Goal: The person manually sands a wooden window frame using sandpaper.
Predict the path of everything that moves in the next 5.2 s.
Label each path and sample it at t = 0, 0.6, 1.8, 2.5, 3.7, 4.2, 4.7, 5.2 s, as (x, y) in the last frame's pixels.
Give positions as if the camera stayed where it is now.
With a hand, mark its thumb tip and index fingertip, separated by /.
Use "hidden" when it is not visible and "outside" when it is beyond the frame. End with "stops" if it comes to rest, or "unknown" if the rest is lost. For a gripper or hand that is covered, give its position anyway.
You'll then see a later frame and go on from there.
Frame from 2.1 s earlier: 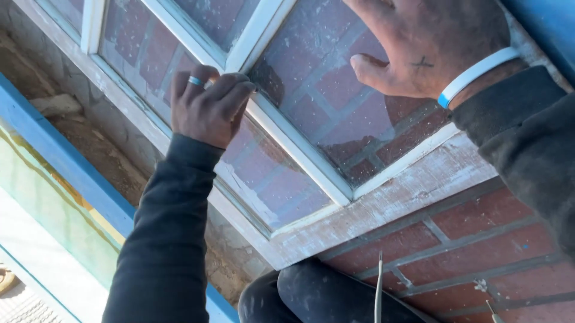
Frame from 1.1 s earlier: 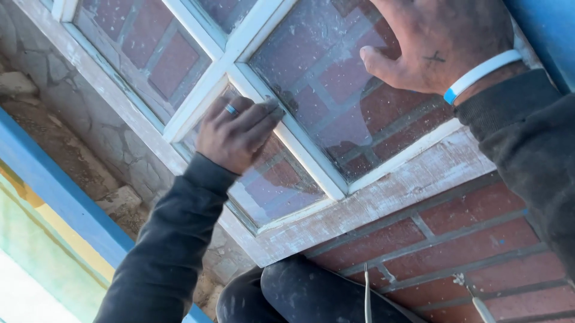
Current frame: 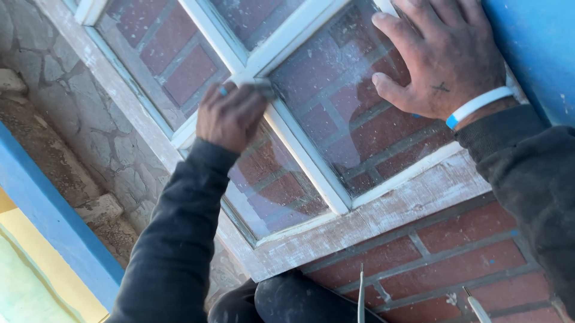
small folded piece of sandpaper: (265, 87) (265, 86) (294, 119) (283, 100) (273, 85) (272, 88) (271, 90) (278, 95)
left hand: (268, 105)/(273, 101) (269, 104)/(273, 99) (286, 133)/(289, 110) (290, 130)/(277, 97) (268, 104)/(276, 96) (272, 114)/(284, 105) (269, 108)/(279, 101) (280, 105)/(287, 96)

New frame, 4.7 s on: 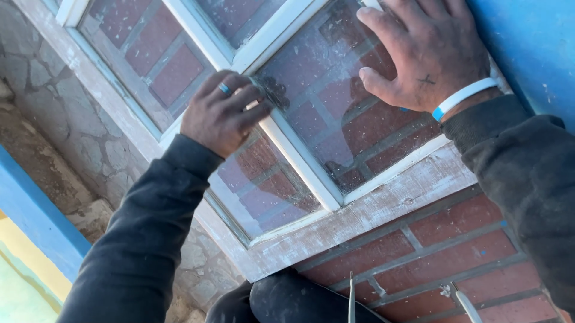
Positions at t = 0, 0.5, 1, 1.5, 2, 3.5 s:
small folded piece of sandpaper: (258, 87) (265, 92) (271, 98) (274, 106) (291, 127) (310, 161)
left hand: (256, 105)/(266, 98) (268, 102)/(274, 93) (261, 120)/(268, 103) (280, 145)/(276, 109) (290, 154)/(282, 128) (309, 182)/(302, 161)
right hand: (369, 65)/(369, 11) (369, 65)/(373, 13) (368, 67)/(375, 16) (368, 68)/(372, 20) (370, 68)/(374, 18) (373, 68)/(377, 21)

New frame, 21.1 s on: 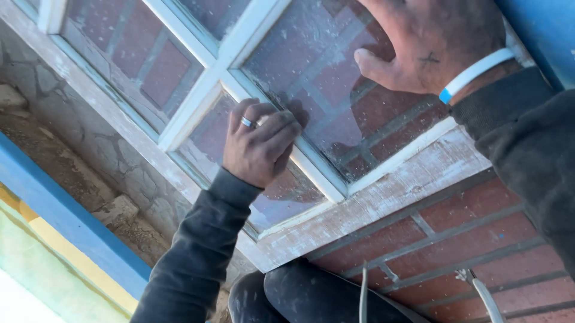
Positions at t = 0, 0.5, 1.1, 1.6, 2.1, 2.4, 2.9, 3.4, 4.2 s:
small folded piece of sandpaper: (296, 121) hidden hidden (303, 121) (300, 150) (298, 169) (277, 164) (256, 77) (239, 74)
left hand: (281, 123)/(287, 119) (268, 111)/(274, 106) (289, 137)/(295, 127) (286, 127)/(293, 115) (270, 118)/(275, 117) (289, 169)/(292, 164) (268, 181)/(259, 179) (240, 84)/(197, 69) (226, 72)/(174, 56)

